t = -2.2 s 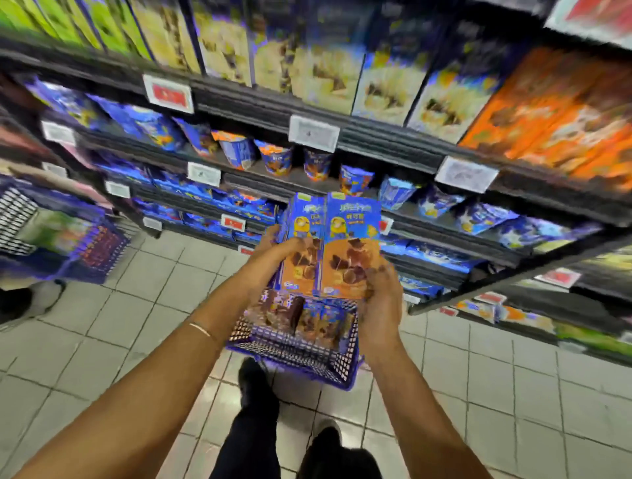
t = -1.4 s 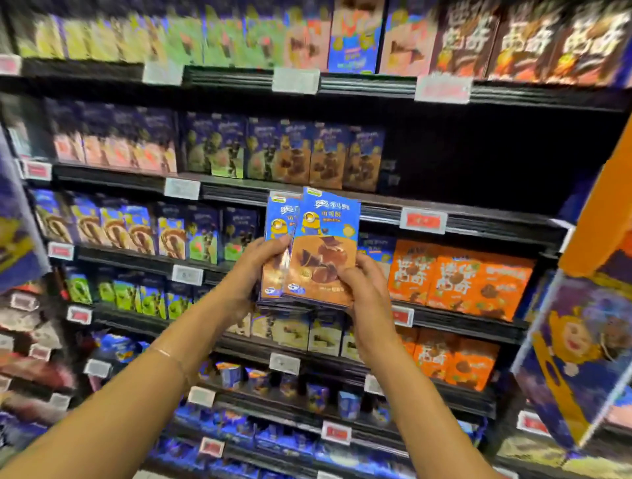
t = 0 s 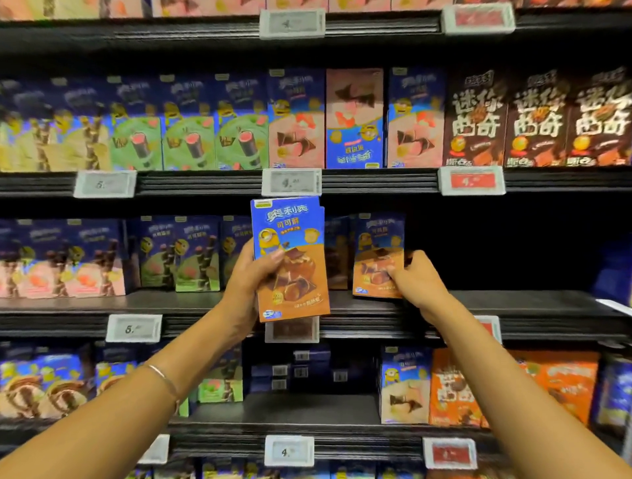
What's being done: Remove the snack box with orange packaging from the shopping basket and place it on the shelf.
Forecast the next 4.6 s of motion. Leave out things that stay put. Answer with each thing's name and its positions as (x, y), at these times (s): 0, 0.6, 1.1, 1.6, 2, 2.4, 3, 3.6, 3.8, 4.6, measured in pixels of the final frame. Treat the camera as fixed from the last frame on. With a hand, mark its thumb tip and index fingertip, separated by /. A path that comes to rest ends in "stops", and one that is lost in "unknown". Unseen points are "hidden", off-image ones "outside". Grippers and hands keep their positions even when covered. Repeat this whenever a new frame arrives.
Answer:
blue and orange Oreo snack box: (290, 259) (323, 260) (333, 256) (322, 259) (340, 259) (306, 265) (305, 250) (318, 258) stops
blue and orange Oreo snack box: hidden hidden hidden hidden (271, 260) (243, 258) (236, 252) (251, 251) (249, 251) (232, 255)
left hand: (281, 259)/(285, 245) (305, 256)/(292, 247) (316, 251)/(301, 245) (280, 223)/(290, 242) (247, 221)/(246, 247) (216, 225)/(229, 253) (207, 219)/(223, 246) (221, 221)/(243, 245) (219, 220)/(243, 244) (199, 224)/(227, 248)
right hand: (387, 267)/(396, 263) (384, 267)/(391, 269) (359, 237)/(366, 234) (319, 245)/(320, 247) (340, 249)/(340, 252) (315, 263)/(335, 261) (289, 268)/(309, 262) (365, 271)/(393, 261) (376, 272)/(391, 265) (295, 270)/(315, 273)

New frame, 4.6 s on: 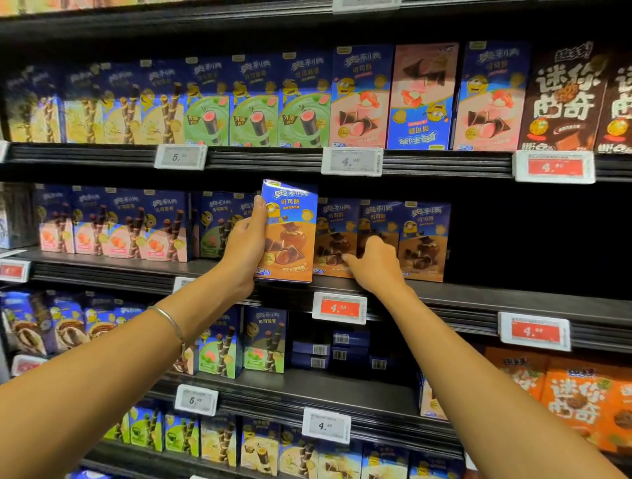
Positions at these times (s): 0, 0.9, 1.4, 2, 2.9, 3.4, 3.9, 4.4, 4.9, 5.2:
blue and orange Oreo snack box: (287, 231) (322, 232) (385, 235) (379, 241) (372, 242) stops
blue and orange Oreo snack box: hidden hidden (321, 235) (311, 233) (359, 233) (436, 239) (425, 244) (422, 242) (421, 242) (427, 252)
left hand: (261, 198)/(282, 224) (294, 198)/(307, 217) (308, 212)/(318, 225) (295, 212)/(302, 223) (341, 209)/(348, 222) (353, 239)/(302, 216) (364, 250)/(295, 223) (357, 252)/(296, 227) (355, 251)/(297, 227) (333, 227)/(289, 219)
right hand: (344, 253)/(364, 257) (326, 239)/(343, 238) (398, 239)/(407, 238) (390, 245)/(409, 246) (370, 234)/(385, 229) (447, 241)/(465, 240) (418, 262)/(446, 247) (414, 260)/(437, 251) (413, 259)/(435, 253) (429, 241)/(457, 236)

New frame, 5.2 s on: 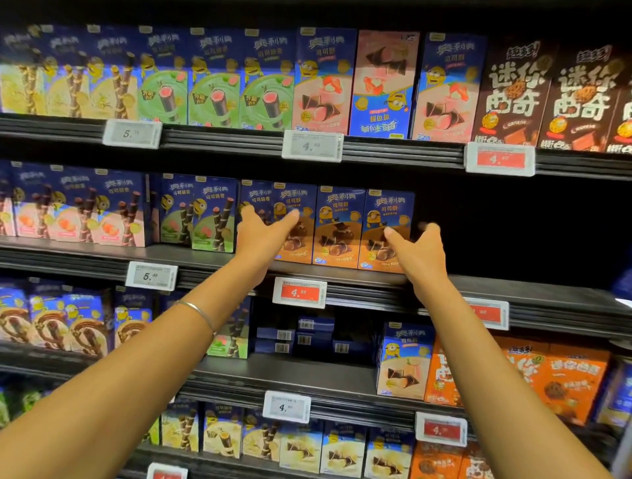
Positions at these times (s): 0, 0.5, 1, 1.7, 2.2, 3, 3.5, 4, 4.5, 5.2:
left hand: (295, 212)/(253, 204) (237, 419)/(245, 402) outside outside outside outside outside outside outside outside
right hand: (388, 228)/(416, 224) (360, 446)/(363, 437) outside outside outside outside outside outside outside outside

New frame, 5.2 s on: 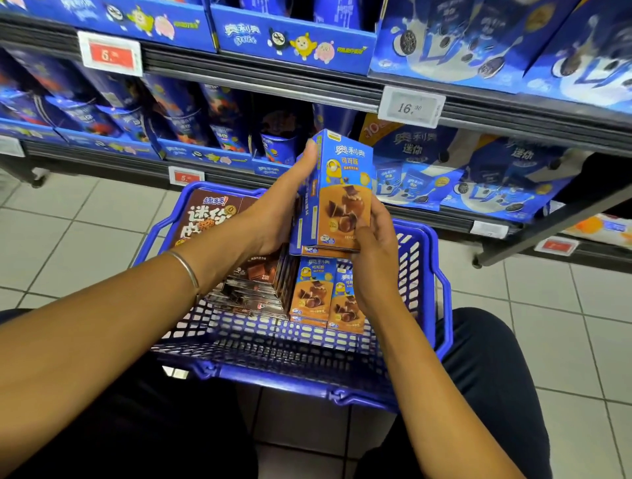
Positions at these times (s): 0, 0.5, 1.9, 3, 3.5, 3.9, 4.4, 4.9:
blue and orange Oreo snack box: (344, 193) (326, 184) (329, 183) hidden hidden hidden hidden hidden
blue and orange Oreo snack box: (348, 299) (348, 299) (393, 202) (354, 189) (347, 185) (350, 188) (354, 192) (351, 195)
blue and orange Oreo snack box: hidden hidden (347, 299) (347, 299) (348, 300) (348, 297) (339, 286) (318, 294)
left hand: (315, 146)/(341, 178) (328, 171)/(312, 168) (334, 168)/(314, 156) (364, 180)/(314, 154) (355, 183)/(325, 160) (357, 186)/(327, 164) stops
right hand: (359, 217)/(359, 196) (364, 247)/(356, 248) (404, 225)/(403, 211) (352, 200)/(349, 189) (347, 292)/(349, 300) (341, 306)/(352, 305) (339, 293)/(350, 290) (310, 307)/(317, 297)

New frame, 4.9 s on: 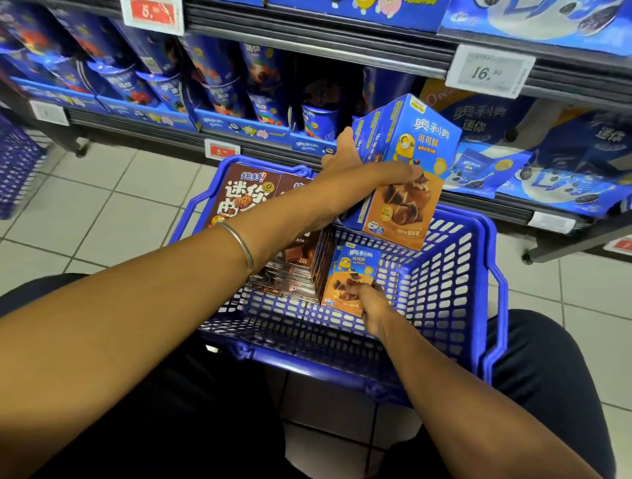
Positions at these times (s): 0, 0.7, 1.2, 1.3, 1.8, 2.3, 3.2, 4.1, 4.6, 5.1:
blue and orange Oreo snack box: (411, 174) (416, 181) (416, 190) (416, 189) (425, 164) hidden hidden hidden hidden hidden
blue and orange Oreo snack box: (352, 279) (343, 277) (356, 279) (358, 280) (382, 284) hidden hidden hidden hidden hidden
left hand: (421, 169)/(377, 139) (427, 175)/(385, 144) (425, 179)/(388, 155) (425, 177)/(388, 156) (434, 149)/(391, 147) unknown
right hand: (343, 293)/(350, 283) (334, 288)/(353, 290) (352, 279)/(370, 284) (357, 277)/(375, 281) (383, 263)/(393, 266) unknown

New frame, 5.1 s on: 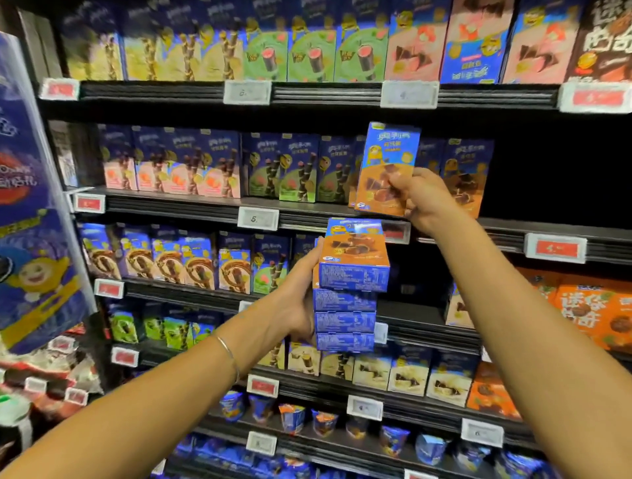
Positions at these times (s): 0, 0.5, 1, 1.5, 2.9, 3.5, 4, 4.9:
blue and orange Oreo snack box: hidden hidden hidden hidden (380, 176) (428, 177) (494, 174) (474, 180)
blue and orange Oreo snack box: (354, 252) (346, 247) (340, 244) (417, 202) (424, 176) stops
blue and orange Oreo snack box: (386, 170) (373, 174) (373, 167) stops
blue and orange Oreo snack box: (346, 342) (337, 336) (324, 329) hidden hidden (389, 170) (379, 181) (361, 183)
left hand: (338, 241)/(358, 285) (331, 239)/(347, 282) (322, 229)/(347, 258) (332, 223)/(353, 230) (379, 162)/(384, 163) (404, 145)/(403, 159) (378, 159)/(362, 157) (358, 163)/(362, 173)
right hand: (388, 181)/(389, 176) (374, 178)/(391, 179) (356, 211)/(356, 233) (428, 188)/(416, 195) (427, 178)/(450, 162) (430, 178)/(432, 174) (497, 177)/(497, 176) (437, 196)/(509, 169)

